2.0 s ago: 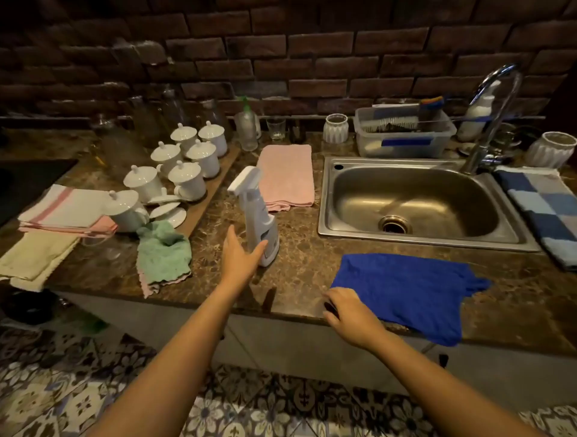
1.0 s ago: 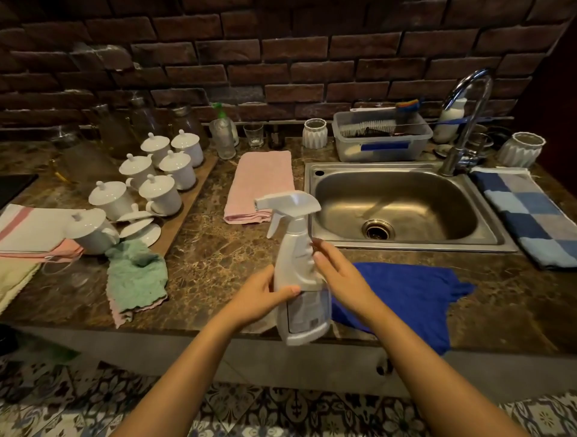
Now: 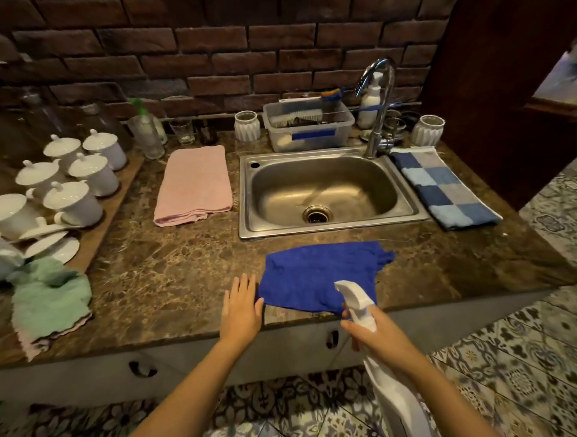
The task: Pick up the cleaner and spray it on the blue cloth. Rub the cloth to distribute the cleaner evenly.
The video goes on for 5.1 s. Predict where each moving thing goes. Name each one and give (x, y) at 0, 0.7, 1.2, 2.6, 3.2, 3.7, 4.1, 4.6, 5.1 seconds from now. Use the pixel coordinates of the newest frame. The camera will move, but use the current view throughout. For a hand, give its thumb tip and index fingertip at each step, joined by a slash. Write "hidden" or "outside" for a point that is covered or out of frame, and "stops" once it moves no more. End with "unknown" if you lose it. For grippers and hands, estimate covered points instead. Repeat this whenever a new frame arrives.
white spray bottle: (383, 365) (353, 375) (390, 379) (447, 244) (444, 229) stops
blue cloth: (322, 275) (322, 275) (322, 275) (322, 275) (322, 275) (355, 262) (343, 261) (342, 269) (350, 255)
left hand: (261, 295)/(251, 273) (263, 303)/(252, 280) (264, 303)/(252, 281) (270, 292)/(258, 284) (278, 284)/(265, 269) (285, 263)/(272, 246) (290, 262)/(289, 265) (296, 250)/(310, 259) (303, 242)/(318, 253)
right hand: (342, 324)/(340, 315) (307, 335)/(317, 326) (346, 335)/(353, 316) (450, 209)/(454, 206) (446, 204)/(451, 200) (423, 259)/(419, 248) (360, 264)/(362, 253) (349, 268)/(331, 281) (327, 237)/(326, 260)

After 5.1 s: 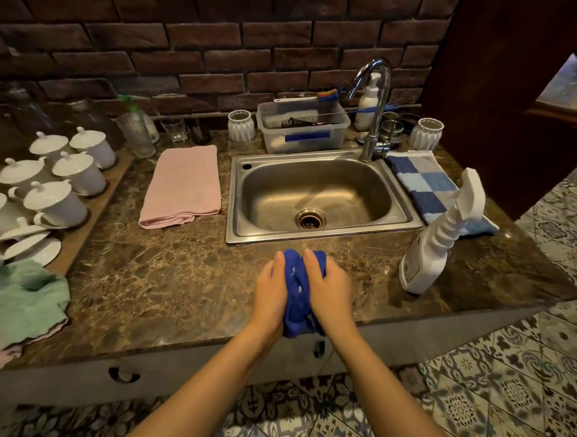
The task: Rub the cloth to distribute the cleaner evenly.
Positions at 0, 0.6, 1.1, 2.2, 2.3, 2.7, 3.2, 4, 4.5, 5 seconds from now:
blue cloth: (298, 293) (286, 300) (295, 305) (295, 304) (278, 300) (294, 276) (294, 296) (291, 287) (299, 276) (270, 263)
left hand: (283, 253)/(299, 264) (275, 257)/(297, 272) (295, 273)/(305, 289) (286, 263)/(294, 280) (274, 251)/(282, 270) (267, 245)/(274, 250) (291, 259)/(292, 275) (291, 248)/(284, 269) (287, 235)/(309, 244) (247, 211)/(263, 232)
right hand: (307, 250)/(304, 275) (289, 264)/(287, 292) (289, 258)/(291, 286) (302, 235)/(297, 274) (287, 251)/(279, 287) (336, 225)/(320, 252) (300, 222)/(297, 262) (298, 216)/(292, 251) (333, 218)/(318, 252) (278, 289)/(275, 250)

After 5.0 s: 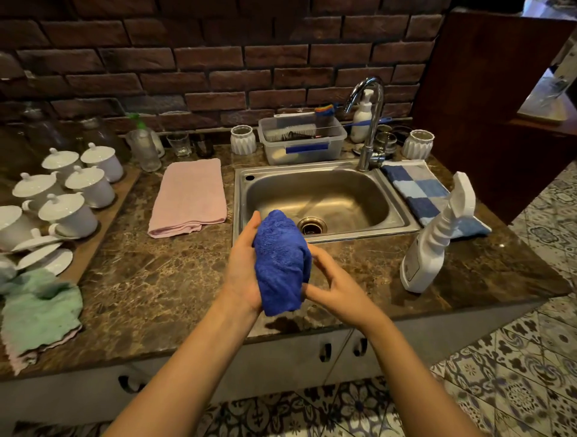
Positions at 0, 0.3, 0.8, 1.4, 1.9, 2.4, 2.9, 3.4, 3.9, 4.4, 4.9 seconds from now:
blue cloth: (281, 261) (294, 272) (303, 275) (290, 300) (306, 278) (317, 264) (337, 245) (304, 226) (302, 191) (299, 179) (323, 168)
left hand: (261, 213)/(278, 229) (269, 249)/(261, 216) (276, 252)/(286, 262) (294, 256)/(305, 275) (305, 241)/(318, 256) (312, 229)/(325, 240) (330, 220)/(348, 237) (295, 200)/(301, 206) (293, 174)/(298, 182) (307, 167)/(304, 170) (320, 159)/(323, 162)
right hand: (291, 284)/(287, 248) (318, 259)/(305, 245) (335, 247)/(321, 241) (295, 249)/(294, 283) (320, 213)/(315, 247) (334, 209)/(328, 237) (356, 183)/(351, 213) (312, 244)/(308, 236) (316, 194)/(316, 181) (308, 150)/(304, 168) (335, 139)/(327, 150)

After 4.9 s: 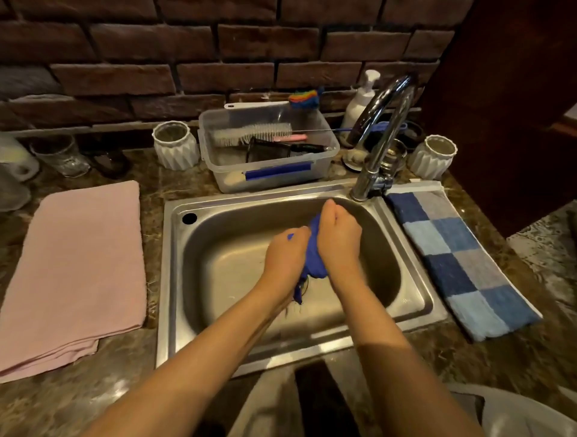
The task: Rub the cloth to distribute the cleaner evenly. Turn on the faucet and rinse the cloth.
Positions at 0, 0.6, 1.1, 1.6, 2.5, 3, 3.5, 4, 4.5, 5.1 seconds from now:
blue cloth: (312, 254) (299, 237) (330, 228) (325, 226) (328, 221) (329, 223) (330, 224) (332, 224) (334, 222) (319, 240)
chrome faucet handle: (391, 179) (391, 179) (391, 179) (395, 175) (398, 171) (400, 170) stops
left hand: (306, 230)/(311, 243) (304, 206)/(312, 215) (341, 190)/(346, 205) (325, 203)/(324, 209) (321, 201)/(325, 205) (323, 203)/(327, 207) (323, 206)/(327, 210) (325, 205)/(329, 209) (327, 203)/(332, 205) (314, 215)/(321, 216)
right hand: (333, 197)/(320, 223) (315, 189)/(308, 214) (358, 177)/(341, 198) (401, 150)/(408, 167) (394, 155)/(394, 174) (396, 156)/(395, 175) (397, 158)/(395, 175) (398, 158)/(393, 174) (396, 160)/(394, 178) (321, 216)/(317, 220)

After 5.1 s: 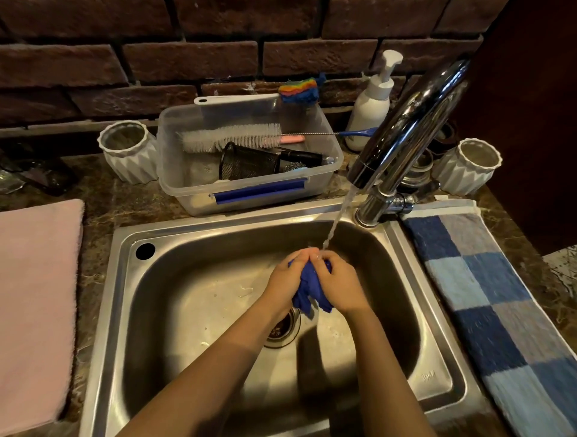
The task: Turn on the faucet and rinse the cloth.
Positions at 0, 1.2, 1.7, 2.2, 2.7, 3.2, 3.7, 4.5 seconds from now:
blue cloth: (311, 284) (313, 279) (307, 277) (299, 295) (294, 293) (304, 279) (309, 278) (309, 273)
left hand: (306, 250)/(316, 248) (306, 246)/(307, 250) (307, 261)/(310, 262) (313, 254)/(315, 270) (307, 258)/(310, 267) (317, 248)/(319, 258) (309, 262)/(317, 261) (309, 243)/(313, 256)
right hand: (314, 253)/(311, 255) (326, 264)/(325, 267) (318, 259)/(328, 261) (318, 256)/(307, 277) (312, 246)/(305, 267) (323, 244)/(315, 260) (338, 240)/(326, 246) (296, 262)/(305, 258)

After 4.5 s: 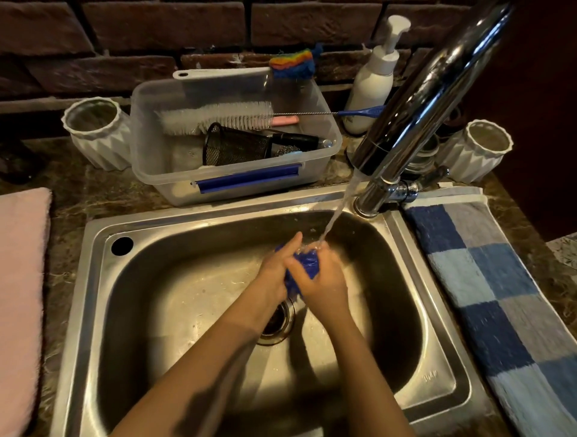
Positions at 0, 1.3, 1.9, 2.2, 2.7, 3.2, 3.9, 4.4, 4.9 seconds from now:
blue cloth: (304, 268) (307, 276) (295, 281) (311, 280) (304, 280) (302, 279) (304, 276) (305, 273) (307, 267)
left hand: (304, 235)/(308, 249) (319, 249)/(319, 263) (304, 236)/(312, 253) (307, 243)/(315, 263) (307, 260)/(312, 273) (284, 245)/(294, 258) (303, 242)/(305, 261) (309, 241)/(314, 256) (300, 234)/(308, 245)
right hand: (289, 257)/(299, 252) (324, 232)/(304, 247) (291, 245)/(295, 265) (337, 234)/(317, 254) (327, 223)/(312, 250) (302, 273)/(300, 255) (314, 245)/(308, 256) (321, 231)/(317, 253) (335, 234)/(330, 245)

